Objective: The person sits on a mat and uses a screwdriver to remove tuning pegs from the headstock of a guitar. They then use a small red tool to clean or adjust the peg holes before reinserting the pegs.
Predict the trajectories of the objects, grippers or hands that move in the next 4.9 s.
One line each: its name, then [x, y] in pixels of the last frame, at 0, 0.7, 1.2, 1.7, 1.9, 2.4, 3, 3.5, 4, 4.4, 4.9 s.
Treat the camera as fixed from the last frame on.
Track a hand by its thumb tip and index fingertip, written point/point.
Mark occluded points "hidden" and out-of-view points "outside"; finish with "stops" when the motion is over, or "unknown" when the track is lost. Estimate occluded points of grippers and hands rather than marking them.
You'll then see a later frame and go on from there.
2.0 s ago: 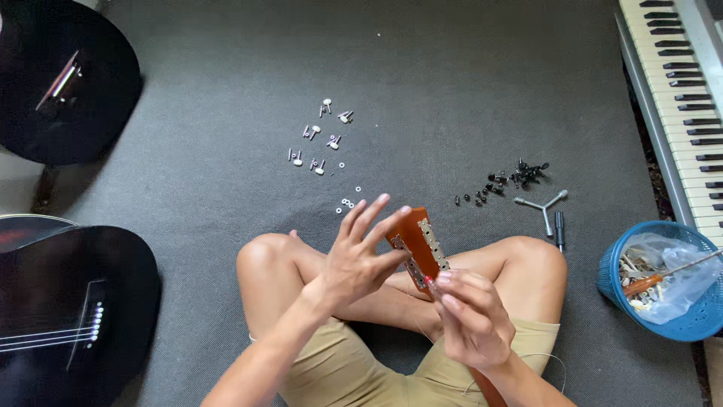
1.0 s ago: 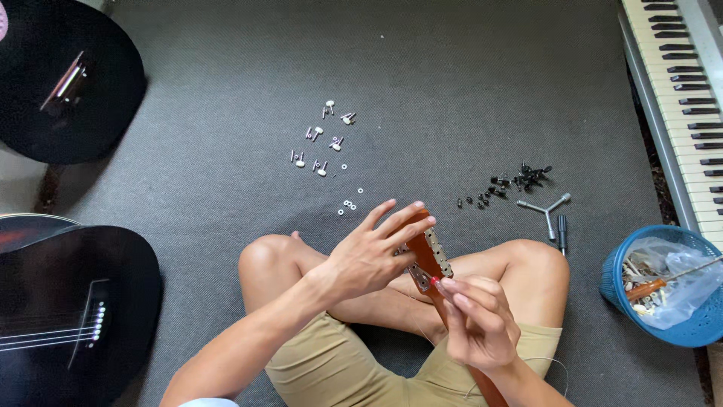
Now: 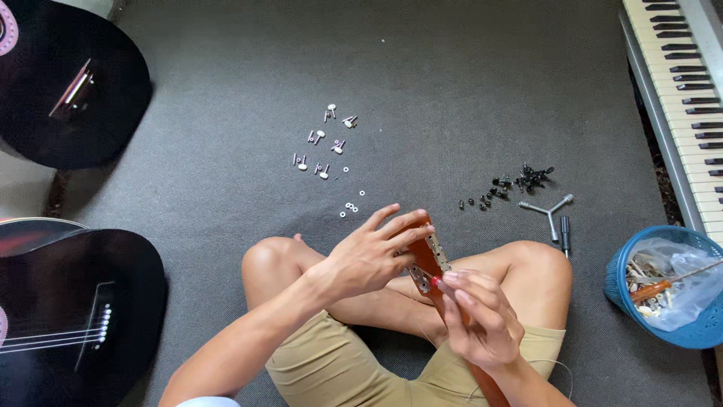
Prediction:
small screwdriver with red and clear handle: [437, 283] [436, 284] [436, 284] [436, 285] [437, 282] [437, 284] [437, 283] [451, 283] [532, 213] [503, 216] [497, 216]
left hand: [408, 263]/[413, 257] [410, 260]/[408, 258] [410, 261]/[409, 257] [412, 263]/[412, 258] [410, 264]/[413, 259] [412, 263]/[409, 258] [410, 263]/[409, 258] [414, 262]/[409, 258] [353, 199]/[358, 201] [338, 185]/[337, 184] [340, 183]/[337, 181]
right hand: [446, 300]/[462, 298] [442, 302]/[459, 302] [449, 306]/[464, 300] [435, 304]/[459, 296] [445, 301]/[456, 296] [442, 306]/[458, 300] [447, 301]/[464, 293] [459, 304]/[475, 298] [555, 214]/[577, 204] [517, 212]/[530, 202] [511, 210]/[524, 199]

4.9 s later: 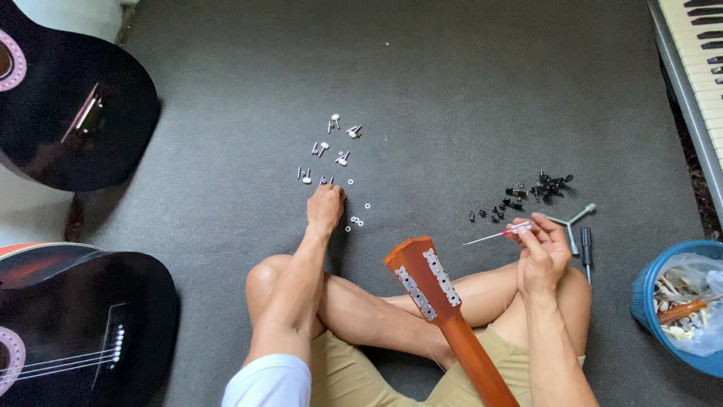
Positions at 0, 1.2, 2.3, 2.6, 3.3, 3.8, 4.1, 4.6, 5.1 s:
small screwdriver with red and clear handle: [506, 233] [459, 355] [430, 338] [427, 329] [462, 299] [464, 291] [461, 293] [451, 323] [448, 345]
orange-brown guitar: [436, 295] [443, 297] [443, 299] [446, 299] [484, 276] [481, 272] [479, 272] [465, 293] [448, 299]
left hand: [344, 196]/[341, 195] [420, 317]/[418, 303] [418, 314]/[414, 307] [414, 313]/[414, 309] [450, 290]/[449, 281] [457, 286]/[456, 277] [452, 287]/[454, 278] [438, 304]/[438, 293] [426, 309]/[428, 304]
right hand: [521, 227]/[535, 215] [469, 370]/[459, 345] [442, 366]/[433, 342] [441, 358]/[431, 327] [472, 317]/[480, 315] [476, 310]/[466, 295] [474, 319]/[467, 296] [479, 372]/[461, 354] [454, 368]/[455, 344]

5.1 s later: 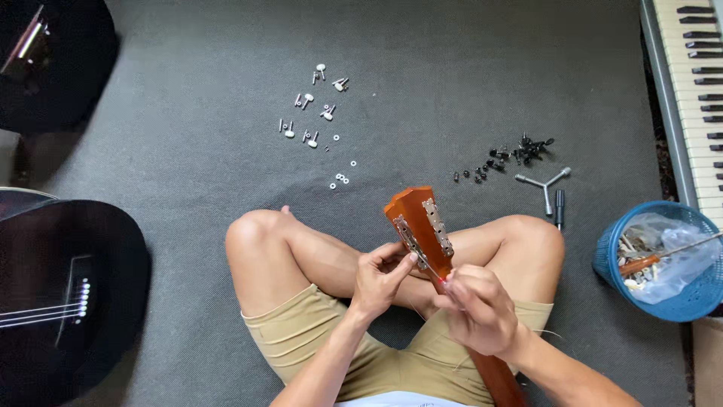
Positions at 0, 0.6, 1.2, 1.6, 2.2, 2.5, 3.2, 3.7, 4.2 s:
right hand: [445, 304]/[449, 279] [441, 302]/[461, 305] [454, 314]/[452, 309] [444, 307]/[457, 305] [459, 313]/[450, 304] [442, 305]/[454, 305] [445, 302]/[462, 302] [457, 313]/[453, 307] [463, 313]/[454, 306]

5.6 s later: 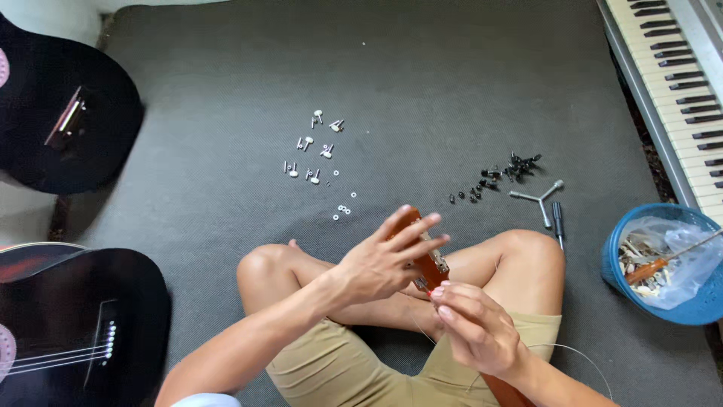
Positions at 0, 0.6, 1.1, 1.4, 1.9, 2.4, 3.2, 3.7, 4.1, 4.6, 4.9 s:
right hand: [447, 317]/[443, 312] [443, 311]/[449, 310] [440, 315]/[446, 310] [442, 311]/[446, 305] [438, 321]/[443, 312] [440, 319]/[446, 312] [440, 317]/[452, 308] [435, 317]/[444, 308] [441, 314]/[445, 305] [433, 308]/[449, 303] [435, 308]/[446, 303]

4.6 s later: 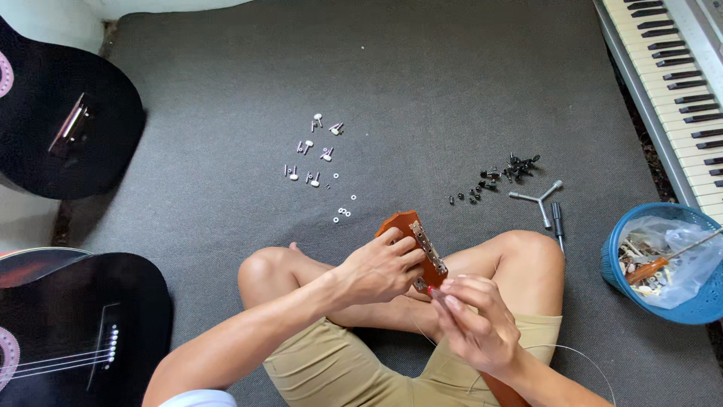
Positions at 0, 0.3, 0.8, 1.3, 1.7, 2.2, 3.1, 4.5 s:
small screwdriver with red and clear handle: [432, 291] [432, 293] [430, 290] [431, 293] [429, 293] [507, 239] [472, 198] [454, 313]
left hand: [415, 273]/[410, 272] [415, 271]/[410, 272] [416, 272]/[408, 272] [417, 271]/[409, 271] [419, 271]/[410, 272] [370, 216]/[376, 218] [325, 188]/[324, 190] [422, 288]/[420, 285]
right hand: [434, 309]/[449, 303] [435, 309]/[446, 304] [437, 314]/[438, 306] [436, 316]/[441, 307] [440, 316]/[438, 309] [515, 261]/[534, 257] [489, 196]/[493, 195] [459, 327]/[455, 315]

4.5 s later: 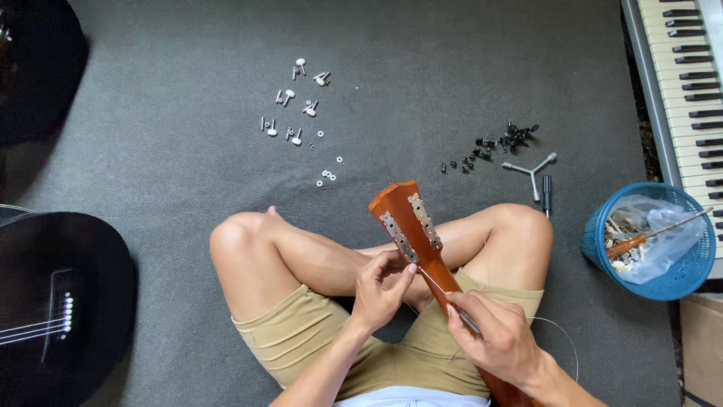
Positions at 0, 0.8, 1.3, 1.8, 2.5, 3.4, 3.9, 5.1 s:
small screwdriver with red and clear handle: [447, 296] [437, 289] [423, 281] [436, 268] [439, 260] [432, 277] [443, 293] [446, 290]
orange-brown guitar: [421, 245] [421, 244] [422, 245] [432, 238] [437, 231] [428, 241] [423, 242] [422, 244]
left hand: [412, 266]/[410, 262] [411, 265]/[408, 261] [411, 264]/[408, 262] [419, 259]/[418, 251] [423, 253]/[426, 240] [415, 262]/[416, 253] stops
right hand: [452, 310]/[449, 299] [444, 303]/[440, 294] [424, 300]/[427, 296] [446, 287]/[439, 271] [449, 281]/[445, 268] [447, 299]/[437, 294] [437, 308]/[447, 303] [444, 308]/[463, 298]

